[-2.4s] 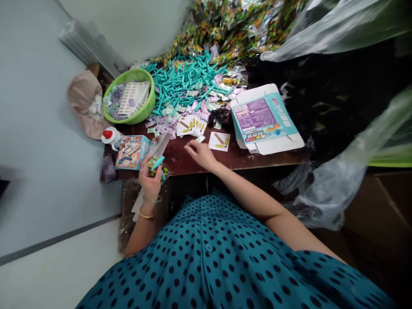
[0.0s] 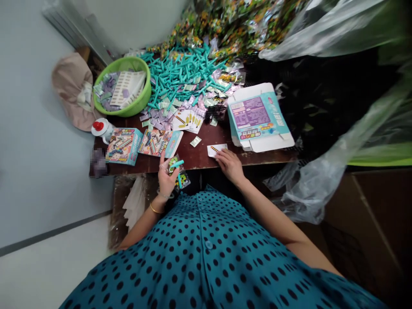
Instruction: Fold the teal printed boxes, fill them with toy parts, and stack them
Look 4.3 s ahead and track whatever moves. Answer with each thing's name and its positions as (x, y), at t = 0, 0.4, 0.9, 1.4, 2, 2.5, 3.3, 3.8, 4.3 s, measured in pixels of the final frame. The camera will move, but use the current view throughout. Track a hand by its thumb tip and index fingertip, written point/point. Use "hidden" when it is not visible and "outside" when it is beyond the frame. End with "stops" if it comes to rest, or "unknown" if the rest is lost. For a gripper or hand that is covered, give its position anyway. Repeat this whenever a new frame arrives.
teal printed toy box: (160, 142) (164, 146) (160, 143) (156, 152) (156, 153) (155, 152) (159, 148) (173, 152) (175, 150)
bag of toy bricks with teal parts: (178, 173) (185, 168) (208, 152) (208, 152) (207, 151) (204, 154) (196, 155) (192, 165) hidden
white card with yellow print: (217, 150) (212, 146) (212, 146) (212, 146) (208, 143) (202, 149) (182, 152) hidden hidden
left hand: (180, 168)/(175, 159) (188, 168)/(180, 156) (170, 152)/(171, 145) (142, 159)/(148, 154) (144, 157)/(150, 153) (146, 159)/(152, 154) (158, 160)/(163, 150) (186, 167)/(189, 155) (149, 153)/(166, 146)
right hand: (217, 160)/(214, 158) (188, 179)/(186, 170) (210, 157)/(212, 155) (210, 155)/(213, 153) (209, 153)/(212, 150) (206, 161)/(208, 157) (198, 162)/(199, 142) (189, 157)/(189, 144) (191, 153)/(198, 130)

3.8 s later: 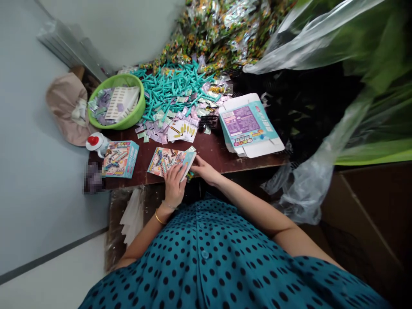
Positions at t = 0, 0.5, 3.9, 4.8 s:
teal printed toy box: (171, 162) (173, 162) (210, 170) (106, 159)
left hand: (184, 177)/(186, 165) (147, 167)/(164, 157) unknown
right hand: (186, 167)/(186, 154) (188, 163)/(194, 141) (219, 171)/(215, 153) (211, 166)/(207, 160)

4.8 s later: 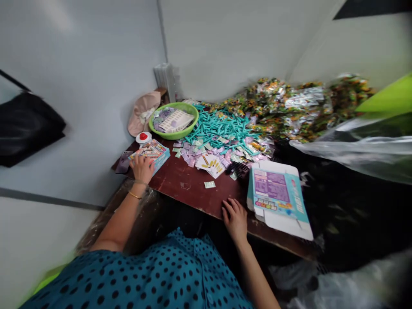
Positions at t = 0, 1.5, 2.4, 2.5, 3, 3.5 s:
teal printed toy box: (279, 196) (279, 196) (280, 185) (277, 180) (224, 200) (215, 199)
left hand: (154, 163)/(150, 158) (205, 206)/(207, 203) (210, 219)/(212, 215) (210, 217)/(212, 214) (206, 196)/(209, 186) (208, 193)/(203, 185)
right hand: (225, 208)/(224, 201) (249, 179)/(253, 180) (282, 177)/(305, 177) (290, 176)/(308, 175) (252, 211)/(267, 195) (231, 213)/(238, 194)

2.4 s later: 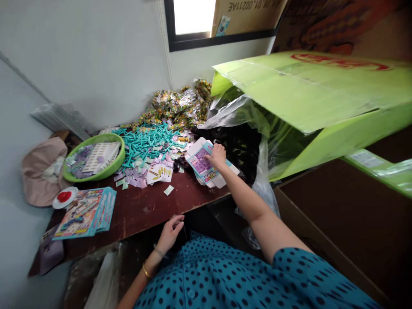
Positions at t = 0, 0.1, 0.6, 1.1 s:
teal printed toy box: (207, 160) (203, 159) (180, 199) (174, 203)
left hand: (184, 221)/(185, 217) (183, 220)/(184, 216) (168, 207)/(168, 195) (169, 203)/(163, 199)
right hand: (205, 154)/(214, 147) (207, 152)/(214, 146) (196, 192)/(200, 174) (188, 204)/(185, 187)

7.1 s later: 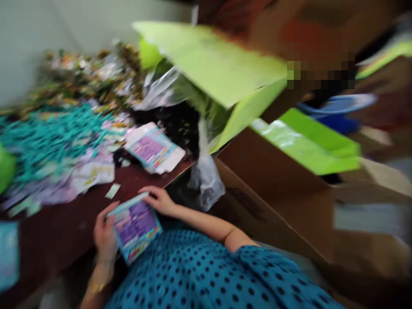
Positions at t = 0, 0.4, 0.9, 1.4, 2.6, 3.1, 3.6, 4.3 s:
teal printed toy box: (136, 226) (131, 233) (129, 237) (89, 223) (67, 239) (44, 260) (48, 257) (37, 262)
small pale green packet: (113, 191) (113, 191) (113, 191) hidden (124, 186) hidden hidden hidden
white card with yellow print: hidden (84, 182) (84, 182) (84, 182) (84, 182) (84, 182) (90, 181) (100, 184)
left hand: (116, 213)/(116, 205) (113, 221)/(113, 212) (111, 224)/(113, 220) outside (56, 259)/(67, 238) (5, 300)/(22, 270) (7, 291)/(29, 267) (1, 293)/(24, 267)
right hand: (142, 201)/(139, 194) (140, 206)/(137, 201) (137, 211)/(134, 208) (101, 246)/(82, 234) (117, 197)/(104, 196) (91, 191)/(84, 186) (99, 183)/(102, 184) (109, 188)/(112, 191)

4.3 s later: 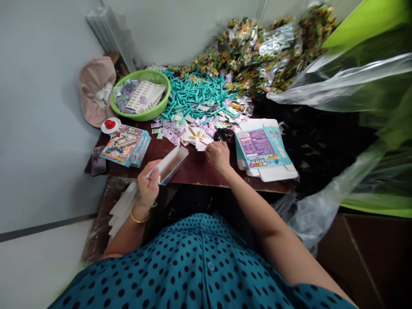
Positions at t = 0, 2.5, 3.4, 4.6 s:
teal printed toy box: (169, 166) (170, 156) stops
white card with yellow print: (204, 143) (202, 152) (197, 161) (211, 145)
left hand: (156, 168)/(162, 163) (167, 171)/(169, 162) (159, 158)/(163, 152) (158, 158)/(164, 154)
right hand: (206, 150)/(206, 153) (204, 162)/(201, 160) (200, 167)/(200, 156) (222, 138)/(221, 141)

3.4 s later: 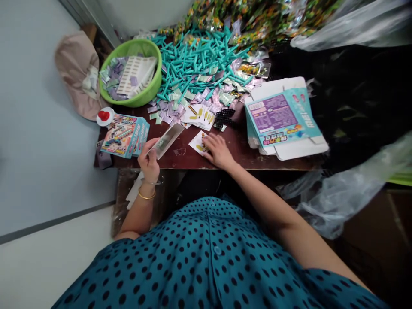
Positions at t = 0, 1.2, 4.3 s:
white card with yellow print: (200, 143) (211, 124) (221, 96)
left hand: (152, 147)/(158, 140) (152, 147)/(159, 142) (198, 139)/(202, 145)
right hand: (204, 150)/(203, 138) (224, 113)/(224, 117) (257, 58)/(260, 53)

